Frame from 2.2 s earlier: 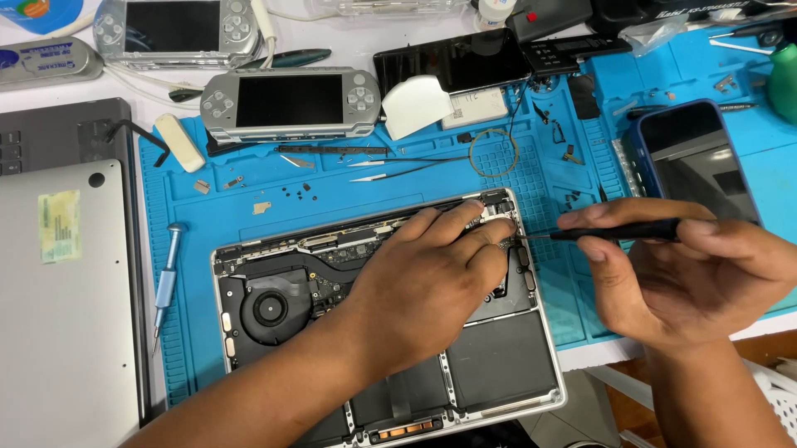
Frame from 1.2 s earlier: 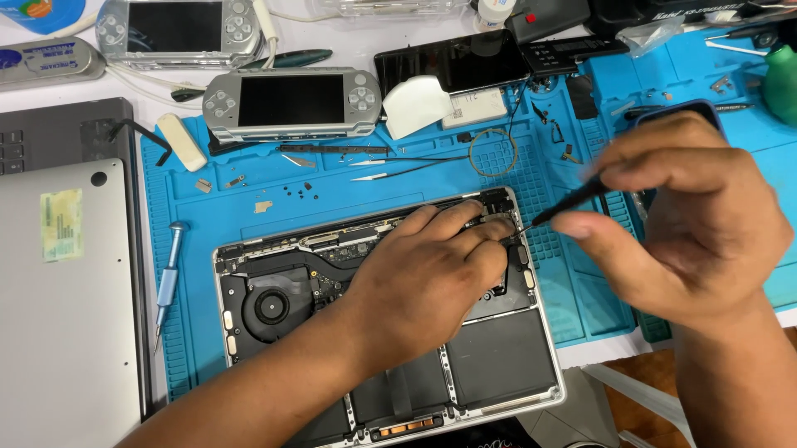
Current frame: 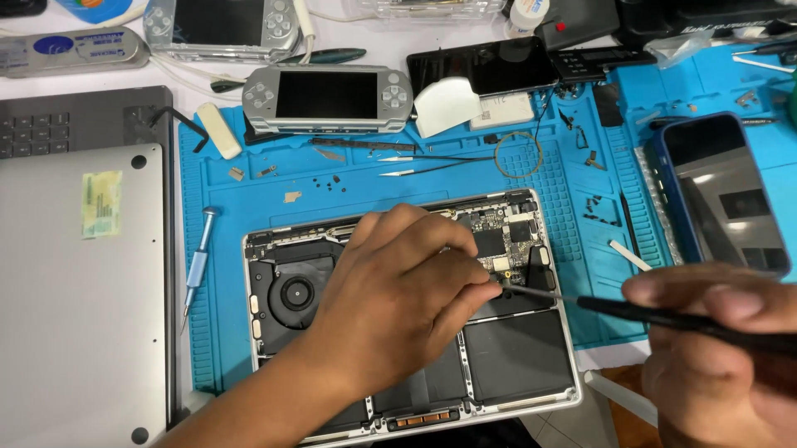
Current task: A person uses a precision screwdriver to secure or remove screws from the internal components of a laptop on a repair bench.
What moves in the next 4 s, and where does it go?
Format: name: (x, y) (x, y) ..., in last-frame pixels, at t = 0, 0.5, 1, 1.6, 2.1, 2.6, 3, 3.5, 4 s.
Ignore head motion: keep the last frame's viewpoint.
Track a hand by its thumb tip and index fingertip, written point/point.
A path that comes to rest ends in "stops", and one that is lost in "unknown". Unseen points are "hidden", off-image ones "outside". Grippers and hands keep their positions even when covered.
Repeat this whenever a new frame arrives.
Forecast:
black precision screwdriver: (660, 317) (651, 334) (653, 340) (654, 341) (651, 346) (652, 336) (654, 336) (652, 344) (669, 285)
left hand: (496, 289)/(473, 282) (500, 298)/(470, 291) (511, 299)/(478, 295) (510, 296)/(478, 290) (510, 295)/(479, 291) (509, 301)/(481, 281) (498, 290)/(486, 288) (501, 294)/(491, 289) (483, 303)/(472, 267)
right hand: (684, 304)/(676, 312) (653, 363)/(694, 314) (697, 326)/(616, 302) (696, 328)/(627, 294) (689, 336)/(622, 297) (670, 374)/(682, 313) (704, 325)/(621, 297) (694, 332)/(609, 302) (684, 338)/(691, 270)

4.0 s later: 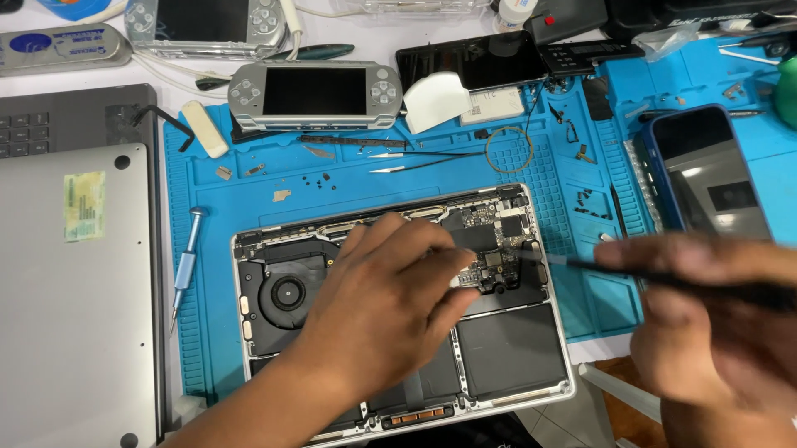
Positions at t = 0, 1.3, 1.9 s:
black precision screwdriver: (660, 276) (585, 177) (578, 184)
left hand: (475, 299)/(464, 262) (399, 320)/(388, 295) (347, 321)/(337, 312)
right hand: (675, 330)/(681, 261) (597, 182)/(640, 164) (583, 185)/(648, 168)

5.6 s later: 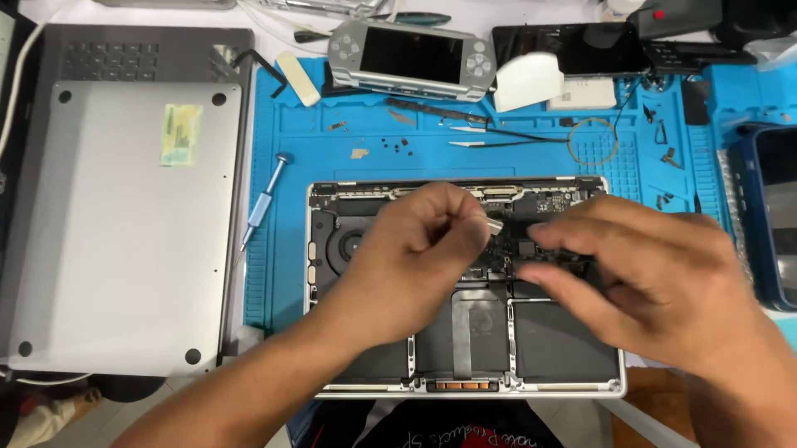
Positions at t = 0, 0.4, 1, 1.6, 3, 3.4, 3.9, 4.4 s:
black precision screwdriver: hidden (547, 271) (527, 277) (532, 291) (713, 190) (422, 101) (352, 91) (521, 147)
small silver metal bracket: (493, 227) (514, 249) (497, 270) stops
left hand: (483, 220)/(478, 243) (510, 244)/(512, 272) (441, 268)/(451, 262) (401, 259)/(418, 242) (471, 305)/(473, 279) (395, 262)/(403, 243) (370, 269)/(376, 249) (386, 233)/(379, 232)
right hand: (524, 285)/(537, 240) (525, 268)/(528, 247) (515, 280)/(501, 265) (518, 288)/(491, 270) (751, 177)/(715, 144) (425, 107)/(428, 86) (346, 99)/(348, 85) (537, 152)/(541, 128)

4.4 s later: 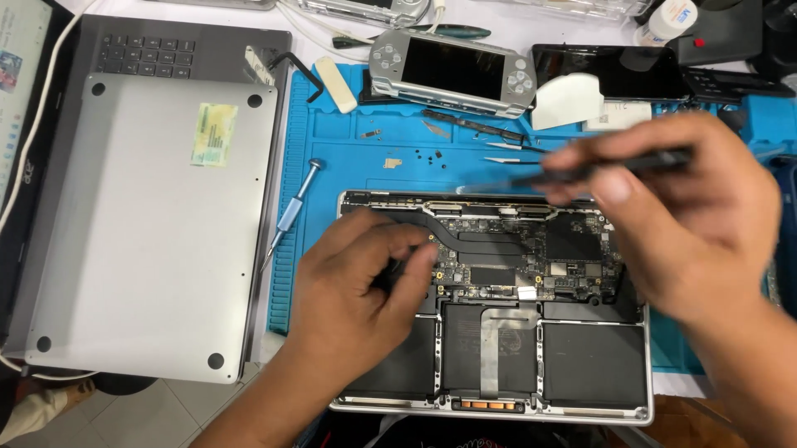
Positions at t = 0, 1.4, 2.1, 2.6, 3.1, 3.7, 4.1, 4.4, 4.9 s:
black precision screwdriver: (579, 173) (645, 286) (650, 294) (661, 306) (681, 285) (650, 286) (639, 288) (636, 290) (620, 311)
left hand: (433, 250)/(426, 249) (503, 278)/(509, 267) (507, 279)/(511, 273) (508, 279)/(504, 273) (501, 334)/(506, 336) (517, 325)/(509, 332) (505, 322)/(504, 335) (507, 325)/(505, 334) (507, 331)/(508, 334)
right hand: (597, 180)/(601, 155) (684, 301)/(708, 282) (684, 306)/(712, 291) (673, 317)/(744, 307) (657, 301)/outside (632, 307)/(741, 286) (626, 312)/(720, 290) (622, 311)/(708, 290) (583, 337)/(670, 325)

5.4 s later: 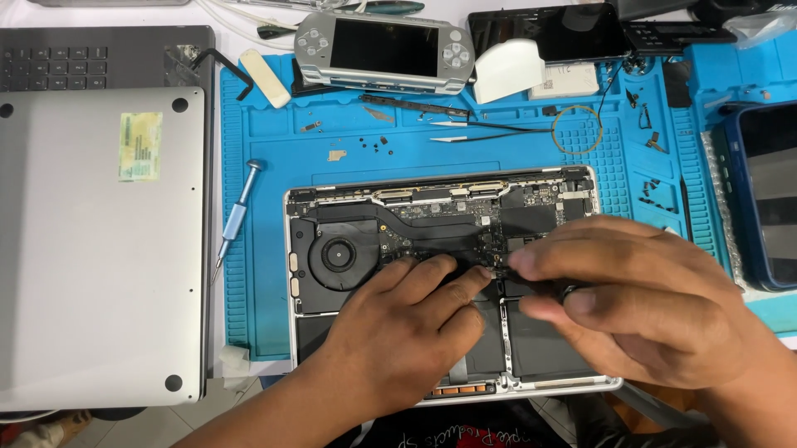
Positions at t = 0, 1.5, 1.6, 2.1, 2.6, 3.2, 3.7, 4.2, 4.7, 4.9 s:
black precision screwdriver: (554, 287) (560, 275) (560, 275) (561, 275) (560, 275) (561, 277) (545, 265) (546, 265) (555, 268) (557, 271)
right hand: (536, 310)/(578, 303) (546, 306)/(594, 286) (544, 306)/(597, 285) (538, 301)/(602, 284) (540, 301)/(603, 286) (535, 309)/(600, 288) (545, 300)/(579, 296) (552, 293)/(579, 287) (548, 298)/(587, 297) (550, 298)/(580, 298)

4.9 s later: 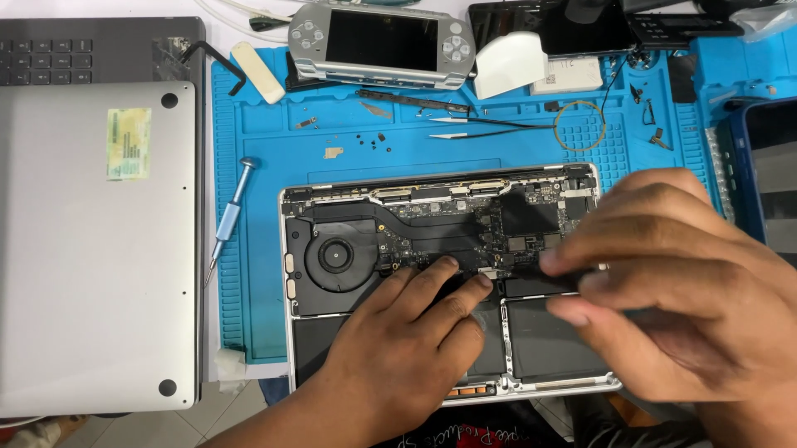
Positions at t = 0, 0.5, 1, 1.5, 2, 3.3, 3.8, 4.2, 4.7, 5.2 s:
black precision screwdriver: (563, 277) (572, 277) (625, 344) (611, 358) (609, 357) (579, 275) (562, 278) (541, 288) stops
left hand: (461, 328)/(461, 338) (455, 331)/(459, 336) (466, 325)/(457, 317) (465, 323)/(454, 321) (466, 322)/(458, 321) (438, 311)/(426, 284) (424, 310)/(412, 283) (425, 309)/(418, 284) (434, 306)/(434, 286) (408, 287)/(409, 273)
right hand: (556, 305)/(587, 306) (566, 298)/(605, 309) (648, 347)/(645, 322) (624, 362)/(617, 334) (618, 355)/(614, 335) (586, 293)/(654, 269) (575, 302)/(614, 282) (519, 322)/(578, 312) (537, 318)/(573, 306) (539, 317)/(571, 299)

